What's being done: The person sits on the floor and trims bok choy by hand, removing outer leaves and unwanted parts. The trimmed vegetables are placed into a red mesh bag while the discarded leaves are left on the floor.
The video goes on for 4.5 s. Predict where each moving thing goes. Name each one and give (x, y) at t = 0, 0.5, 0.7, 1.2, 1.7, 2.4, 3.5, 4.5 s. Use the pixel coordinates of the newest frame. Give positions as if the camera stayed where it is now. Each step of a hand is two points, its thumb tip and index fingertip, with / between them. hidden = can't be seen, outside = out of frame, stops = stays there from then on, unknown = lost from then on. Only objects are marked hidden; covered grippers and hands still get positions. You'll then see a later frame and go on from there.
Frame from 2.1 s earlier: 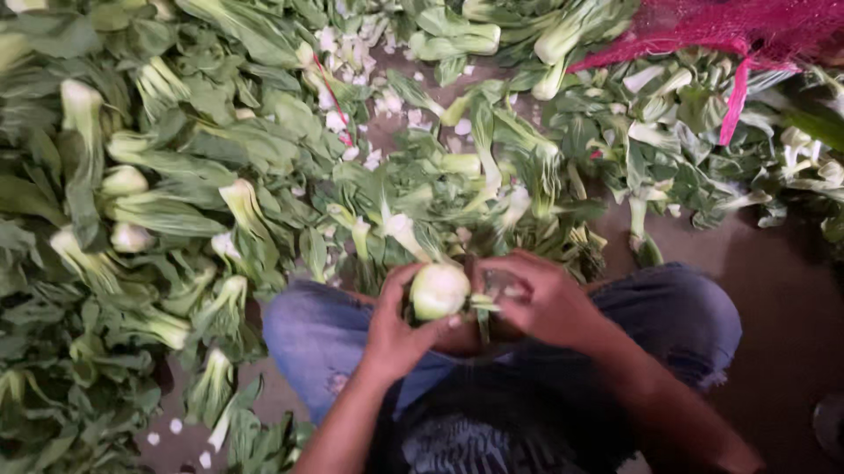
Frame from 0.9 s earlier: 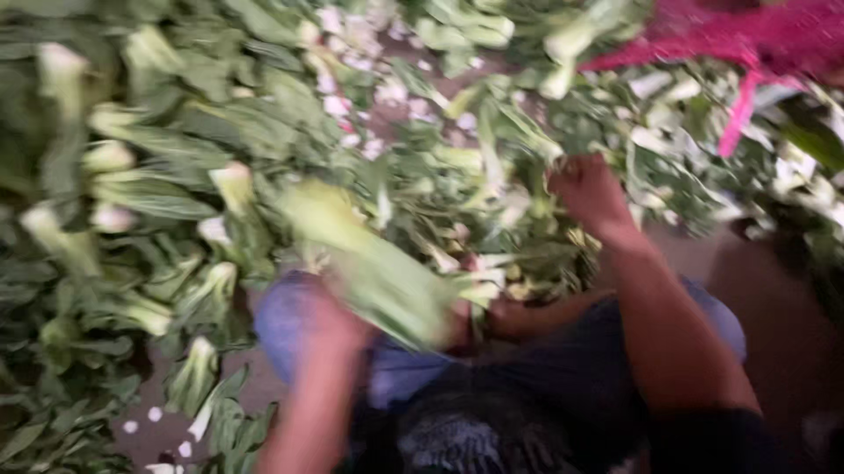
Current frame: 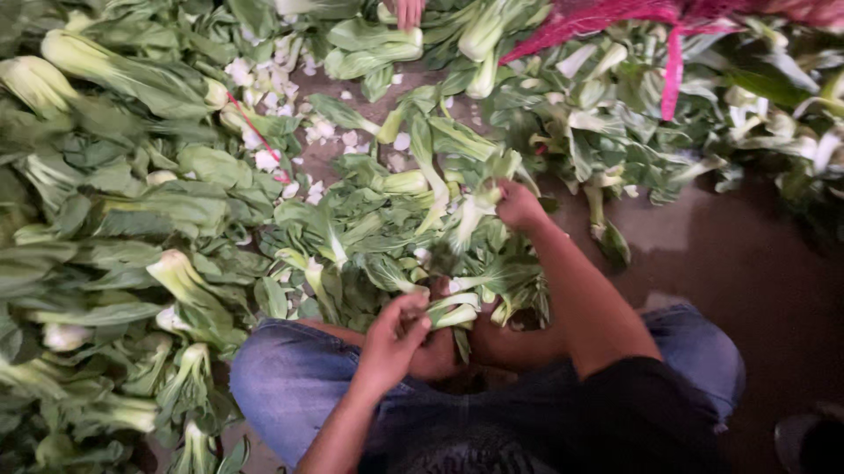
small red-handled knife: hidden (476, 262) (474, 309) (479, 332) hidden hidden hidden (491, 248)
small bok choy: (485, 200) (438, 309) (422, 331) (428, 360) (468, 343) (423, 329) (406, 302) (386, 313)
long pale bok choy stalk: hidden hidden (456, 249) (456, 249) (456, 249) (467, 222) (462, 326) hidden
left hand: (428, 321)/(423, 298) (442, 315)/(430, 278) (430, 329)/(423, 299) (436, 359)/(435, 333) (444, 333)/(445, 315) (436, 323)/(433, 301) (432, 304)/(418, 276) (400, 299)/(397, 292)
right hand: (496, 204)/(485, 178) (461, 309)/(444, 283) (484, 314)/(468, 281) (500, 323)/(488, 297) (473, 350)/(469, 307) (468, 195)/(464, 179) (502, 259)/(510, 241) (448, 249)/(443, 244)

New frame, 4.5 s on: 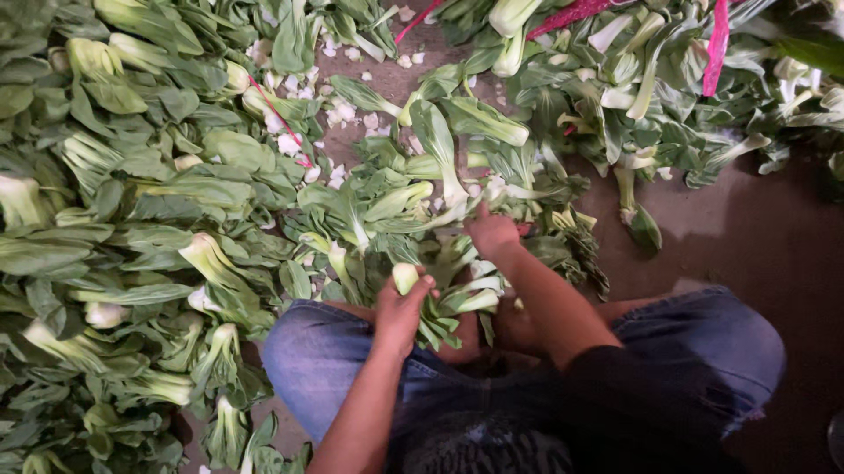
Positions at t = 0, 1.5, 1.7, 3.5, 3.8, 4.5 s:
small red-handled knife: (517, 229) hidden hidden hidden hidden (523, 255)
small bok choy: (413, 292) (407, 315) (430, 305) hidden hidden hidden
small bok choy: (472, 226) (428, 291) (450, 285) hidden hidden hidden
pale green bok choy: (398, 203) (394, 199) (420, 237) hidden hidden hidden
small leafy bok choy: hidden hidden hidden hidden (549, 247) (492, 267)
left hand: (427, 279)/(424, 272) (425, 318)/(415, 291) (429, 312)/(429, 280) outside (96, 454)/(87, 435) (420, 318)/(413, 289)
right hand: (473, 230)/(468, 225) (410, 207)/(423, 196) (418, 215)/(437, 214) (512, 194)/(525, 173) (538, 233)/(561, 234) (504, 275)/(513, 261)

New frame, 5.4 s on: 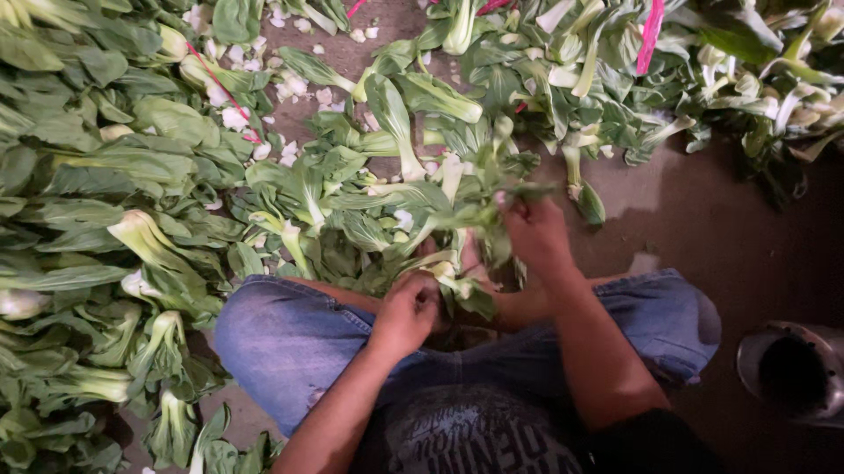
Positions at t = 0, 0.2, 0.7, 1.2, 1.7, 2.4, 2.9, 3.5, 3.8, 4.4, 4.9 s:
small red-handled knife: (531, 185) (548, 171) (468, 300) (434, 272) (458, 261) (452, 248) (459, 250) (470, 254) (476, 256) (458, 269) (451, 282)
small leafy bok choy: (498, 198) (501, 226) (386, 245) (399, 278) (406, 278) (427, 251) (396, 229) (415, 250) (402, 268) (403, 297) (403, 323)
small bok choy: hidden hidden hidden hidden hidden hidden (500, 173) (436, 197) (449, 252) (437, 255) (443, 271)
left hand: (430, 302)/(432, 292) (433, 282)/(431, 266) (391, 264)/(370, 247) (405, 289)/(399, 257) (416, 290)/(400, 262) (437, 266)/(425, 241) (405, 239)/(392, 215) (432, 241)/(424, 210) (434, 276)/(429, 236) (426, 281)/(418, 265) (429, 297)/(419, 288)
right hand: (501, 202)/(505, 202) (512, 190)/(496, 201) (436, 245)/(427, 261) (447, 266)/(427, 245) (445, 269)/(435, 247) (438, 270)/(440, 256) (477, 173)/(492, 167) (468, 210)/(468, 160) (463, 276)/(459, 198) (474, 273)/(471, 251) (466, 282)/(465, 263)

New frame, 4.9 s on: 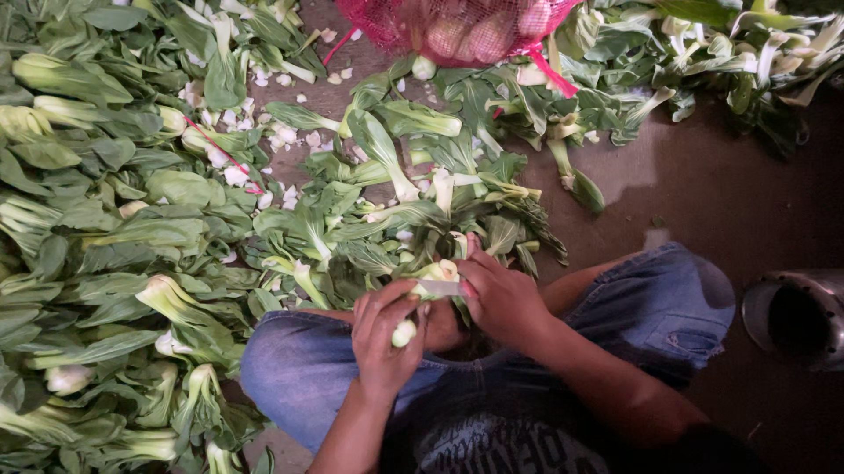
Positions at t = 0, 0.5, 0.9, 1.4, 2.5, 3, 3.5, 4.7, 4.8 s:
small red-handled knife: (451, 288) (469, 278) (444, 295) hidden hidden hidden hidden hidden (443, 260)
small leafy bok choy: (404, 333) (390, 327) (395, 336) (397, 331) (385, 310) (386, 296) (409, 267) (397, 391) (398, 391)
small bok choy: (434, 278) (426, 279) (436, 282) (423, 283) (391, 289) (395, 279) (416, 247) (412, 367) (410, 367)
medium bok choy: (425, 120) (425, 120) (425, 120) (425, 120) (425, 120) (425, 120) (397, 207) (398, 321) (397, 320)
left hand: (426, 305)/(412, 297) (414, 299)/(399, 294) (424, 311)/(409, 302) (416, 305)/(403, 296) (407, 301)/(384, 268) (414, 287)/(392, 260) (416, 276)/(408, 238) (414, 385)/(410, 346) (412, 381)/(410, 345)
right hand: (466, 286)/(462, 268) (475, 285)/(467, 266) (463, 294)/(464, 288) (439, 303)/(441, 269) (418, 275)/(401, 266) (448, 130)/(446, 101) (416, 177)/(431, 193) (439, 278)/(433, 271) (446, 269)/(438, 259)

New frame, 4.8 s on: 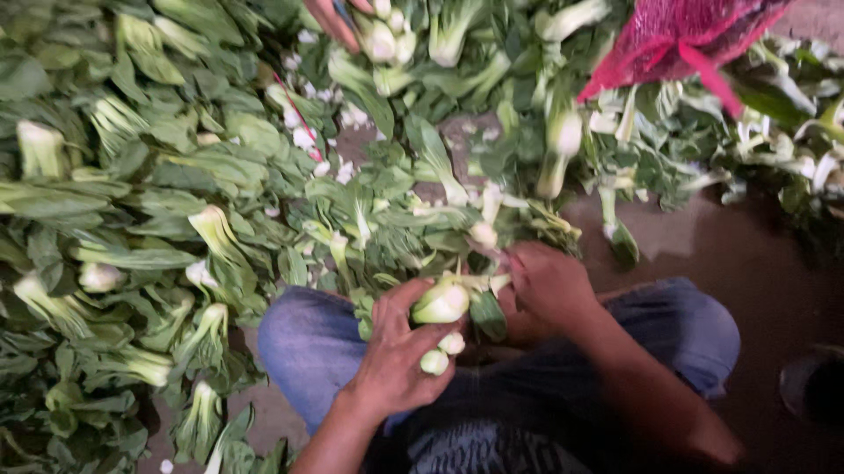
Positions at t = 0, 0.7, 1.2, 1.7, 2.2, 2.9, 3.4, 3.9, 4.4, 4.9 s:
small red-handled knife: (498, 258) (489, 280) hidden hidden hidden hidden (481, 279) hidden hidden hidden
small leafy bok choy: (434, 362) (400, 350) (363, 288) hidden hidden hidden hidden hidden hidden hidden
small bok choy: (451, 344) (425, 345) (376, 270) hidden hidden hidden hidden hidden hidden hidden
medium bok choy: (439, 303) (441, 304) (393, 236) hidden hidden hidden hidden hidden hidden hidden
plump bok choy: (559, 151) (559, 151) (547, 153) (543, 153) (540, 154) (484, 195) (379, 277) (490, 300) (429, 279) (404, 245)
left hand: (447, 358)/(458, 322) (428, 372)/(438, 340) (387, 290)/(387, 257) (51, 408)/(55, 387) (307, 310)/(291, 285) (469, 264)/(458, 211) (432, 289)/(417, 251) (437, 306)/(440, 282) (415, 278)/(422, 269) (428, 292)/(418, 263)
right hand: (500, 268)/(494, 256) (487, 298)/(462, 268) (490, 213)/(493, 186) (522, 181)/(526, 164) (530, 191)/(551, 180) (509, 189)/(492, 219) (468, 294)/(467, 250) (508, 327)/(492, 273) (499, 205)/(515, 199) (474, 199)/(503, 178)

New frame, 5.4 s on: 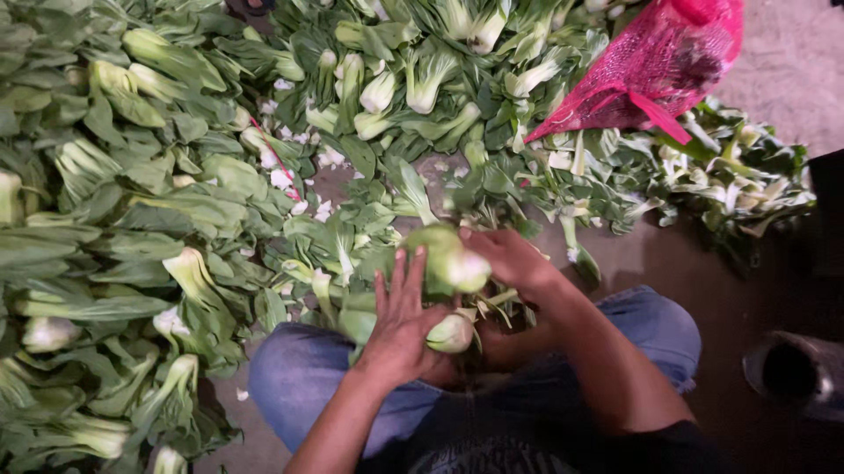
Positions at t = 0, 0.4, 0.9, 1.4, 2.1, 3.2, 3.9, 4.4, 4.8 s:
small red-handled knife: hidden (481, 275) (457, 312) (470, 309) hidden hidden hidden hidden hidden
plump bok choy: (448, 333) (441, 349) (454, 352) (453, 343) (415, 344) hidden hidden hidden hidden
large bok choy: (452, 261) (421, 295) (437, 302) (433, 295) (419, 290) hidden hidden hidden hidden
green bok choy: (455, 126) (455, 126) (455, 126) (455, 126) (455, 126) (455, 126) (455, 126) (449, 142) (399, 248)
left hand: (428, 348)/(446, 318) (436, 362)/(443, 322) (448, 365)/(453, 328) (450, 355)/(450, 314) (443, 369)/(431, 324) outside (289, 335)/(258, 315) (296, 326)/(273, 309) (398, 280)/(370, 235)
right hand: (464, 235)/(460, 252) (477, 280)/(469, 265) (473, 311)/(468, 290) (475, 310)/(468, 280) (498, 298)/(495, 259) (474, 238)/(477, 236) (458, 132)/(467, 136) (435, 150)/(452, 130) (400, 267)/(411, 226)

